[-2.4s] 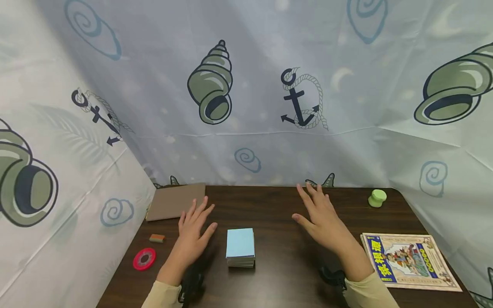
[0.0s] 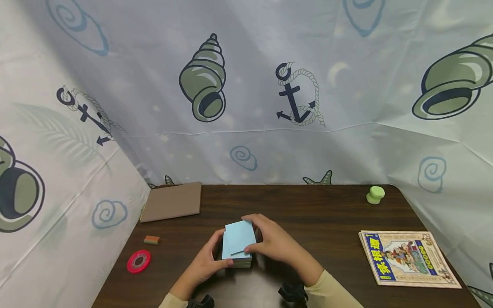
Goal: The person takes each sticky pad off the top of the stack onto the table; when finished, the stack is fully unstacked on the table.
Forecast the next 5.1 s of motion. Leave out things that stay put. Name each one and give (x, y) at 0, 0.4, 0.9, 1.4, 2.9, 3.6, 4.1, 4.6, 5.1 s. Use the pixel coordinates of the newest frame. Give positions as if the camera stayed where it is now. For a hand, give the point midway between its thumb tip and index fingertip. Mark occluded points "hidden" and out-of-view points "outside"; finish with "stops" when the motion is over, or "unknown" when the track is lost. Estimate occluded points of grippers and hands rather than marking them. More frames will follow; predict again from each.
blue sticky pad: (240, 237) (242, 226) (255, 214) (264, 208) (257, 207) stops
blue sticky pad: (228, 255) (228, 255) (228, 255) (228, 255) (228, 255) (228, 255) (228, 255) (240, 241) (240, 241)
right hand: (237, 233) (242, 219) (257, 211) (265, 207) (254, 218) (249, 215) (237, 235) (231, 241) (232, 239)

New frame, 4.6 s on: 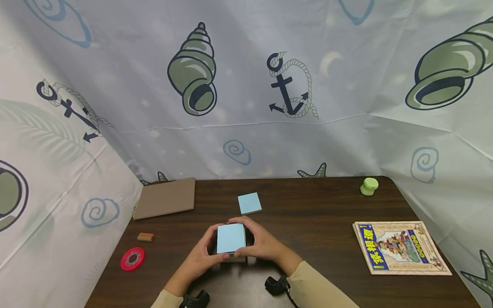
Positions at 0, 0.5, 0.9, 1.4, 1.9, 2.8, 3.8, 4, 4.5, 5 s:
blue sticky pad: (231, 238) (231, 237) (235, 231) (242, 219) (249, 211) (272, 203) (277, 193) (276, 194) stops
right hand: (225, 237) (226, 234) (229, 228) (237, 217) (246, 207) (269, 199) (273, 194) (271, 197) (271, 201) (270, 201)

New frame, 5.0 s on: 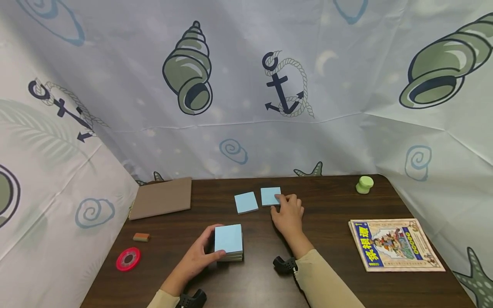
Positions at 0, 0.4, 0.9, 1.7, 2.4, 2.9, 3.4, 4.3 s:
blue sticky pad: (229, 238) (229, 238) (229, 238) (229, 238) (228, 238) (233, 231) (246, 211) (292, 185)
right hand: (266, 200) (267, 200) (259, 196) (230, 227) (226, 235) (230, 229) (247, 208) (291, 185)

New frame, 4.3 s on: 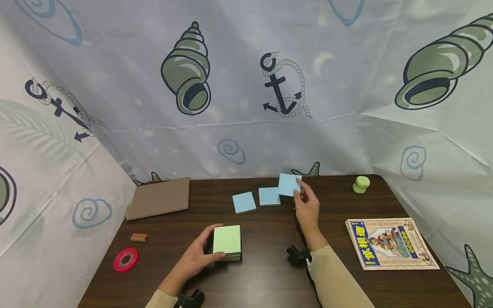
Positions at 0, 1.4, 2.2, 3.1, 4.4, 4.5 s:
green sticky pad: (226, 239) (226, 239) (226, 239) (226, 239) (237, 224) (238, 221)
right hand: (288, 185) (287, 193) (258, 197) (228, 230) (233, 221) (235, 219)

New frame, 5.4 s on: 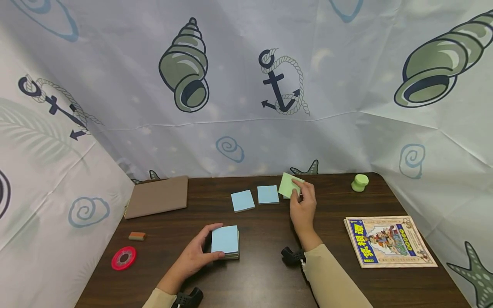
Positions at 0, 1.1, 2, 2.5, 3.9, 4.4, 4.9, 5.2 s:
green sticky pad: (290, 187) (316, 193) stops
blue sticky pad: (225, 240) (225, 240) (225, 240) (225, 240) (229, 235) (246, 222) (255, 219) (256, 219)
right hand: (286, 184) (311, 190) (281, 184) (256, 198) (226, 234) (247, 214) (254, 213) (253, 214)

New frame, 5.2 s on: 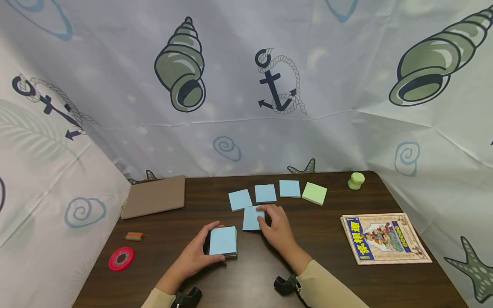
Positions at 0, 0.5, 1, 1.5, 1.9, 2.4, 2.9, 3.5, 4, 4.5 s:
blue sticky pad: (223, 240) (223, 240) (223, 240) (223, 240) (223, 241) (223, 241) (228, 242) (263, 217) (277, 212) (277, 213)
right hand: (251, 213) (247, 218) (244, 216) (227, 233) (224, 239) (225, 239) (229, 238) (265, 212) (276, 206) (272, 208)

